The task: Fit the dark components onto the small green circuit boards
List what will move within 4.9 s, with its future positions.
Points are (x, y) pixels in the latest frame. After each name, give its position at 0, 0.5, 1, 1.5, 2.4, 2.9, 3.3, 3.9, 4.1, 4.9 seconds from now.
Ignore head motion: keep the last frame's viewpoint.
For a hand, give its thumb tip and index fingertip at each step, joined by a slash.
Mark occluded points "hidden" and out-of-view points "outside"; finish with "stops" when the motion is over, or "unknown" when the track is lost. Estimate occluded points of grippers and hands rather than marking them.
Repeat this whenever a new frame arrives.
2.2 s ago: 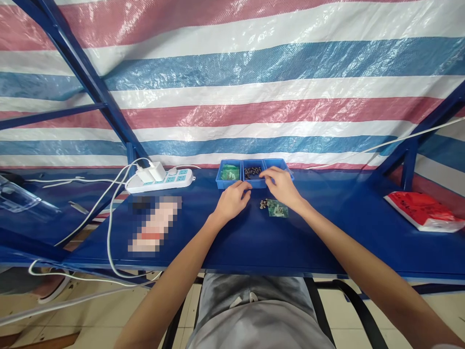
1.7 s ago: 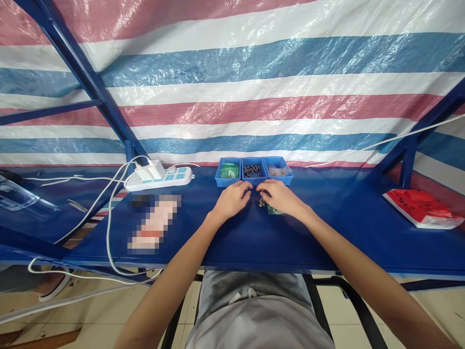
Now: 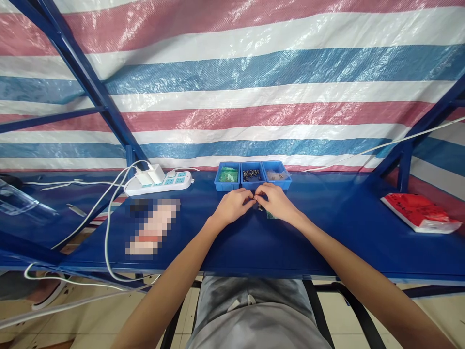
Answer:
left hand: (254, 201)/(252, 203) (252, 198)/(253, 198) (253, 197)/(253, 196) (252, 195)/(254, 195) (252, 194)/(255, 190) (252, 191)/(257, 188) stops

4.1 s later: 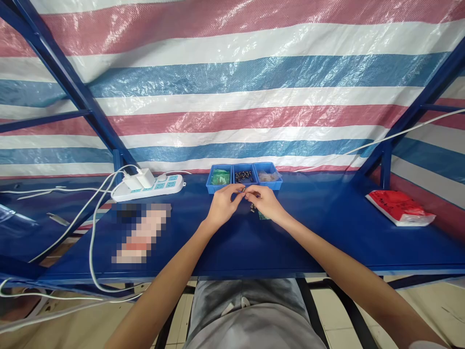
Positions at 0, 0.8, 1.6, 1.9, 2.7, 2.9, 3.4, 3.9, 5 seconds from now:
left hand: (243, 193)/(245, 188) (242, 192)/(246, 189) (242, 191)/(247, 189) (240, 191)/(244, 186) (249, 205)/(251, 201) (254, 212)/(255, 203) (249, 209)/(250, 209) (246, 200)/(246, 200) (247, 199)/(247, 202)
right hand: (247, 194)/(243, 198) (246, 195)/(245, 200) (246, 192)/(246, 197) (247, 182)/(249, 189) (262, 193)/(252, 193) (262, 193)/(256, 195) (256, 200)/(254, 202) (251, 202)/(248, 205) (248, 196)/(249, 201)

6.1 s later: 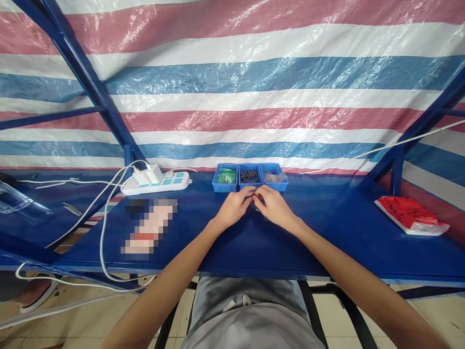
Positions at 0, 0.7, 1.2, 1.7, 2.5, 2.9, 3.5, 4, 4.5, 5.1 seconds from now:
right hand: (255, 197)/(257, 201) (256, 195)/(255, 198) (255, 195)/(255, 200) (254, 195)/(252, 197) (256, 195)/(251, 194) (254, 195)/(253, 196) (256, 193)/(254, 197) (255, 196)/(252, 201) (255, 196)/(251, 198) (258, 195)/(249, 194)

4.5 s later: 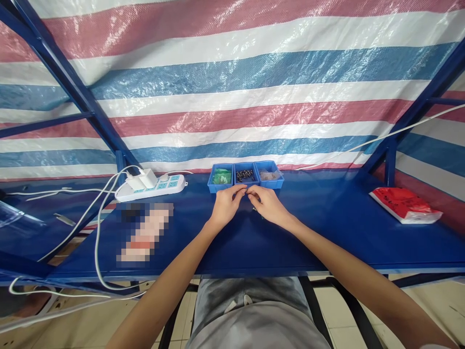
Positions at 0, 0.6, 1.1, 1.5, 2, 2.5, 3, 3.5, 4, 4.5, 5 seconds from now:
left hand: (244, 190)/(248, 188) (244, 190)/(245, 190) (245, 192)/(248, 193) (244, 196)/(246, 195) (245, 200)/(246, 204) (246, 205)/(248, 205) (250, 204)/(247, 206) (247, 200)/(248, 200) (247, 197)/(249, 197) (249, 198)/(249, 197) (245, 195)/(249, 193)
right hand: (251, 196)/(247, 198) (254, 194)/(245, 194) (248, 193)/(247, 199) (255, 171)/(248, 160) (254, 208)/(251, 207) (254, 207)/(251, 210) (252, 199)/(248, 201) stops

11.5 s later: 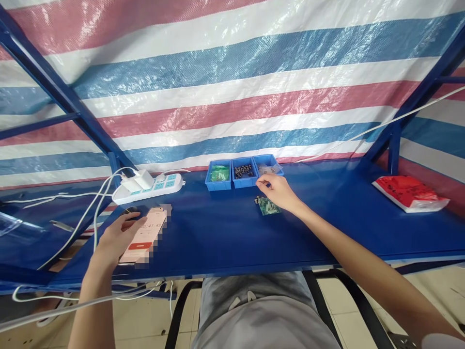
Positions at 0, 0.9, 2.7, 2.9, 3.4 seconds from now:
left hand: (147, 218)/(142, 215) (134, 223)/(134, 219) (158, 241)/(145, 221) stops

